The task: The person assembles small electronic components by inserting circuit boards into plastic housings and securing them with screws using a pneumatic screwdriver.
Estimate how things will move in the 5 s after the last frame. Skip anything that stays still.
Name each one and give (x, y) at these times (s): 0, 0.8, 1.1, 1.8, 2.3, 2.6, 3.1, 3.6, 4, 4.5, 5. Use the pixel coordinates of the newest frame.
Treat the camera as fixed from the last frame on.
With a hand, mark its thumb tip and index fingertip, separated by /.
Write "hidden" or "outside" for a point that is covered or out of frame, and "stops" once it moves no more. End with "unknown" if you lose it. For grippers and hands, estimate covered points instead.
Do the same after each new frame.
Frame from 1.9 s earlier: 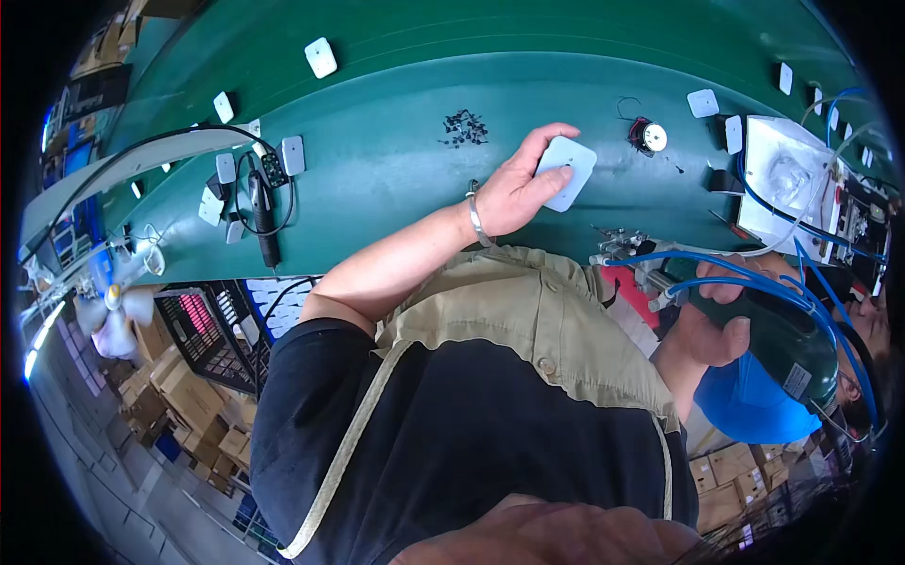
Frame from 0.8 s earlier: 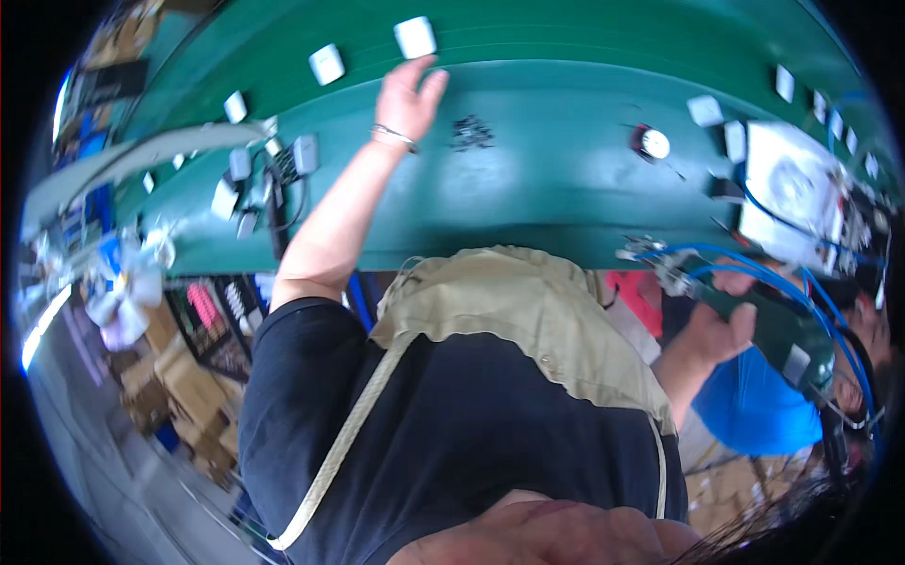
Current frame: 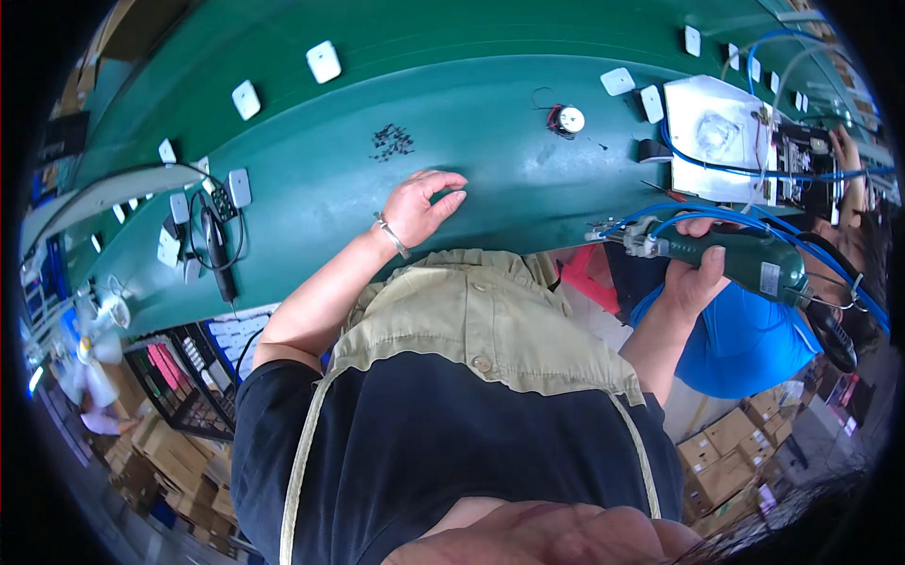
green pneumatic screwdriver: (738, 258) (748, 281) (748, 275) (709, 247) (711, 208) (708, 211) (735, 245) (717, 236) (699, 229) (691, 223) (693, 225)
black housing with white cover: (692, 41) (692, 41) (692, 41) (692, 41) (691, 35) (691, 37) (604, 59) (469, 218) (477, 211) (491, 206) (494, 210)
left hand: (468, 197)/(468, 184) (642, 124)/(649, 95) (647, 122)/(666, 91) (684, 54)/(667, 30) (688, 39)/(675, 24) (689, 45)/(681, 34) (601, 61)/(602, 42) (493, 213)/(491, 194) (507, 217)/(506, 191) (516, 217)/(518, 189) (521, 221)/(520, 196)
right hand: (725, 251)/(733, 213) (728, 262)/(724, 252) (701, 290)/(730, 233) (718, 305)/(731, 259) (746, 234)/(740, 230) (744, 243)/(738, 238) (738, 281)/(744, 214) (733, 254)/(712, 174) (727, 266)/(699, 178) (726, 258)/(692, 177) (721, 266)/(699, 174)

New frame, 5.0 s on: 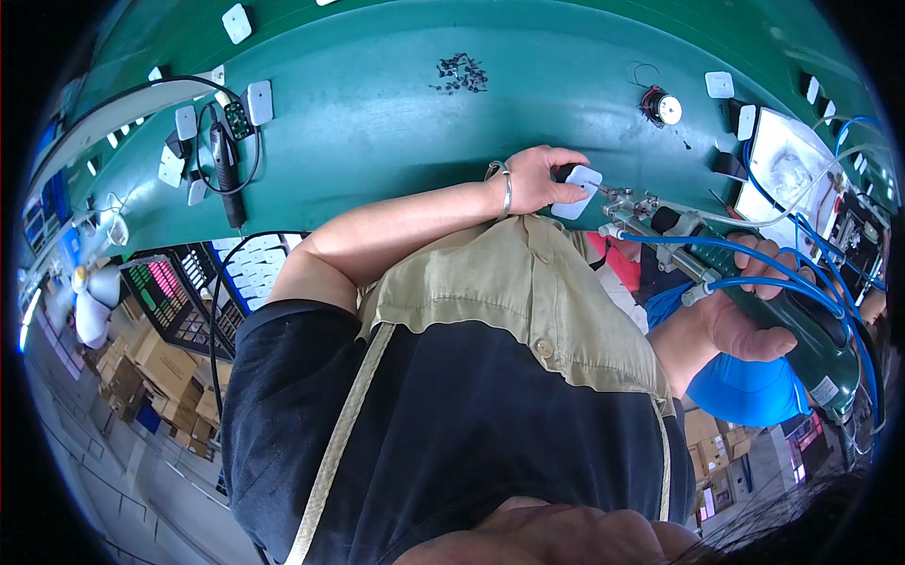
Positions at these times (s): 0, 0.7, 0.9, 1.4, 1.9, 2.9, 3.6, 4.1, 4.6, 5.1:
green pneumatic screwdriver: (782, 318) (779, 316) (780, 318) (774, 320) (770, 317) (757, 334) (756, 335) (755, 334) (752, 334) (752, 355)
black housing with white cover: (575, 191) (579, 192) (580, 190) (578, 189) (523, 156) (570, 171) (554, 156) (576, 169) (577, 172) (546, 131)
left hand: (589, 198)/(593, 168) (597, 195)/(598, 169) (599, 194)/(600, 169) (596, 191)/(596, 166) (540, 151)/(541, 130) (585, 166)/(588, 146) (566, 150)/(567, 132) (585, 160)/(589, 144) (588, 163)/(591, 147) (553, 124)/(555, 106)
right hand: (787, 367)/(808, 276) (795, 367)/(793, 279) (795, 370)/(782, 287) (778, 378)/(773, 298) (791, 351)/(797, 283) (768, 390)/(774, 314) (777, 393)/(800, 304) (770, 393)/(799, 306) (768, 394)/(794, 308) (767, 421)/(778, 352)

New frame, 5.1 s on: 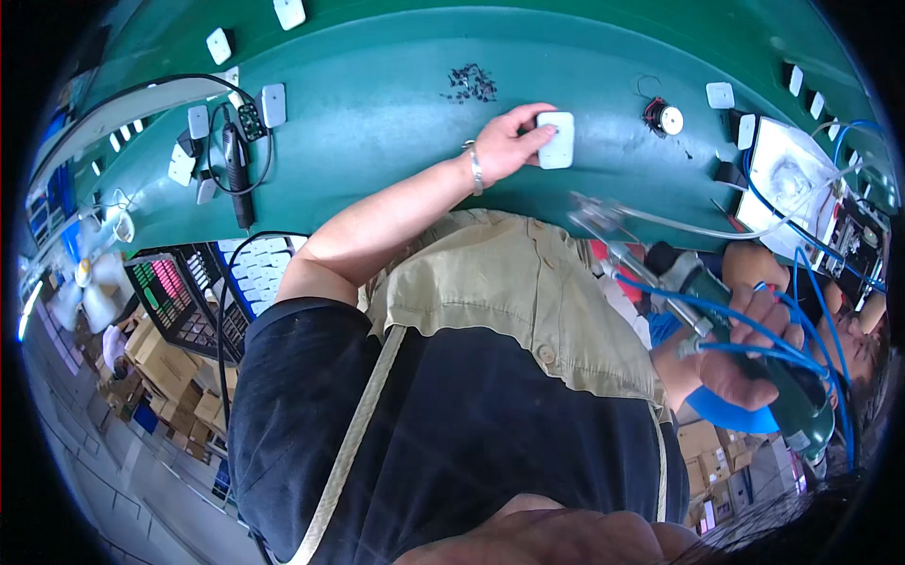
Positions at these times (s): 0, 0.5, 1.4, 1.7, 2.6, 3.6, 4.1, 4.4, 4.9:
green pneumatic screwdriver: (754, 353) (768, 348) (772, 288) (762, 282) (767, 297) (764, 315) (768, 326) (770, 332) (774, 351)
black housing with white cover: (554, 140) outside outside stops
left hand: (561, 134)/(563, 116) outside (611, 264)/(724, 155) unknown
right hand: (770, 417)/(778, 349) (753, 354)/(756, 304) (757, 270)/(773, 247) (755, 265)/(769, 251) (751, 282)/(772, 267) (757, 293)/(774, 279) (744, 263)/(746, 252) (765, 308)/(779, 295) (769, 324)/(783, 311)

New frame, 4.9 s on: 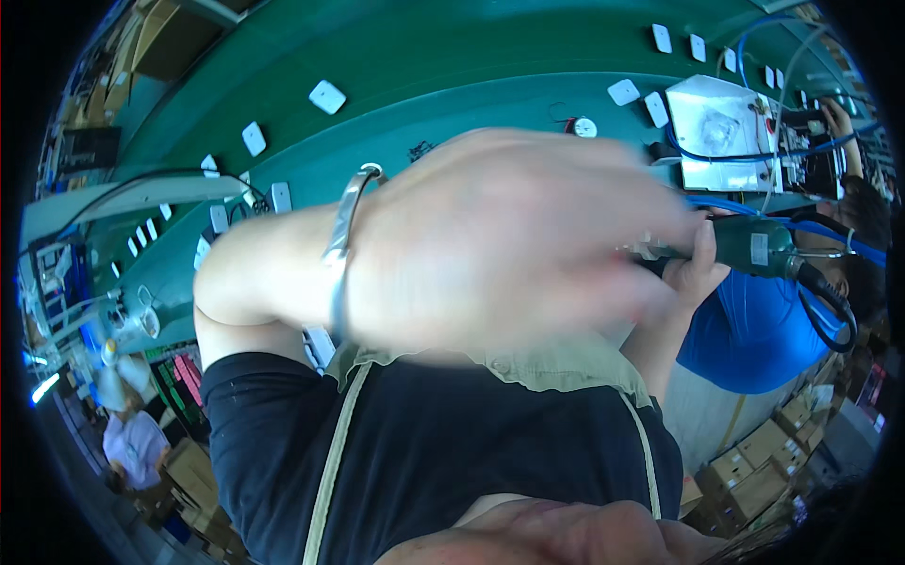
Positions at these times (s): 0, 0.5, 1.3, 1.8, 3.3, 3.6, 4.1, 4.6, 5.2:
green pneumatic screwdriver: (735, 244) (695, 206) (717, 210) (747, 233) (714, 130) (725, 138) (717, 129) stops
white plastic cover: (662, 38) (662, 38) (662, 38) (662, 38) (637, 42) (560, 99) (549, 146) (536, 197) (554, 204)
black housing with circuit board: (653, 41) (653, 41) (653, 41) (653, 41) hidden (551, 98) (528, 213) (515, 190) (501, 193)
left hand: (631, 320)/(673, 249) (692, 159)/(719, 146) (622, 155)/(627, 139) (536, 180)/(536, 170) (636, 53)/(632, 32) (566, 124)/(563, 91) (526, 222)/(555, 155) (527, 223)/(535, 159) (507, 224)/(510, 192)
right hand: (712, 222)/(722, 208) (662, 212)/(676, 191) (686, 214)/(702, 195) (718, 217)/(731, 201) (744, 231)/(753, 160) (776, 204)/(761, 153) (550, 190)/(524, 177) (564, 187)/(525, 184) (582, 195)/(553, 195)

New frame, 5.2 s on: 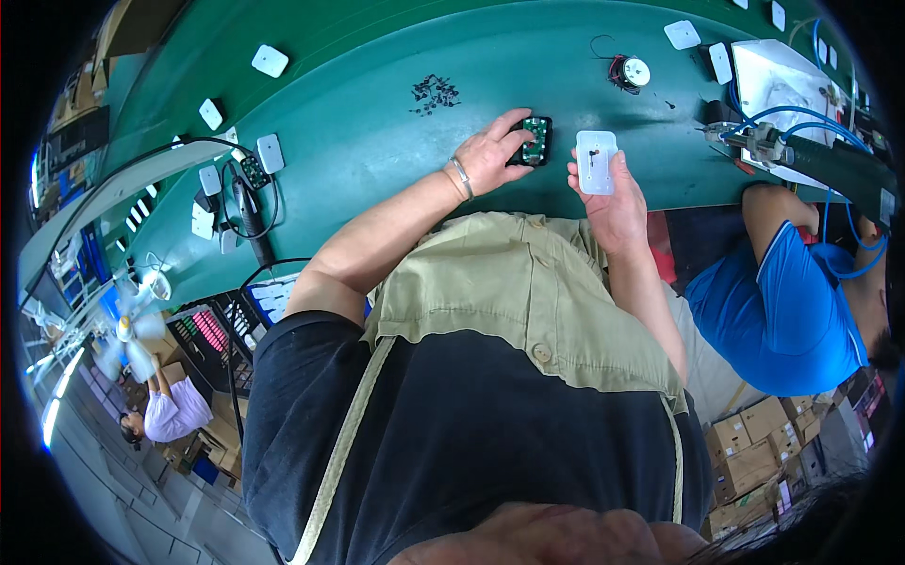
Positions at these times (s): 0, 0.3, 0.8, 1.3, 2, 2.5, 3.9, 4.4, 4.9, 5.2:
white plastic cover: (597, 162) (591, 159) (563, 188) (561, 222) stops
left hand: (536, 172)/(542, 135) (577, 168)/(577, 137) (571, 190)/(586, 162) (566, 235)/(593, 211) (567, 238)/(591, 217) (568, 234)/(589, 215) (571, 230)/(590, 209) (565, 233)/(590, 191) stops
right hand: (631, 153)/(595, 145) (627, 158)/(597, 142) (592, 192)/(595, 174) (584, 215)/(587, 200) (587, 225)/(588, 208) (586, 219)/(588, 205) (588, 220)/(592, 208) (592, 218)/(595, 209) (595, 220)/(595, 208) (598, 225)/(593, 209)

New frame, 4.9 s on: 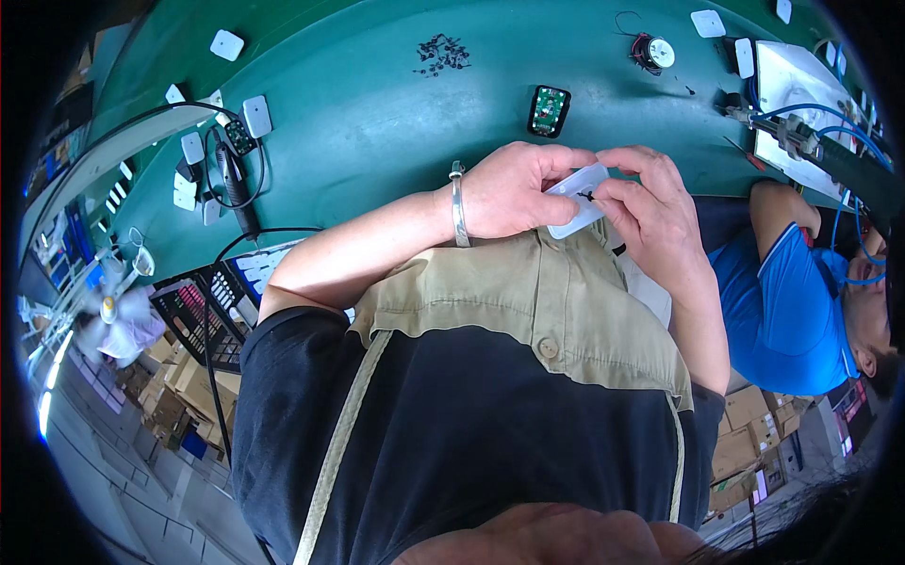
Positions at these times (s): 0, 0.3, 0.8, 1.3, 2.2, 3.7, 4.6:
white plastic cover: (577, 199) (576, 202) (578, 199) (579, 195) (569, 180) (589, 144) (611, 148)
black housing with circuit board: (549, 112) (549, 112) (549, 112) (549, 112) (549, 112) (549, 112) (525, 105)
left hand: (583, 209)/(611, 172) (585, 213)/(612, 175) (583, 206)/(601, 178) (587, 203)/(608, 173) (578, 183)/(588, 164) (602, 146)/(607, 121) (552, 116)/(541, 84)
right hand: (616, 203)/(619, 191) (619, 208)/(618, 192) (623, 215)/(617, 196) (626, 213)/(622, 196) (615, 205)/(610, 185) (649, 122)/(598, 92) (679, 126)/(618, 96)

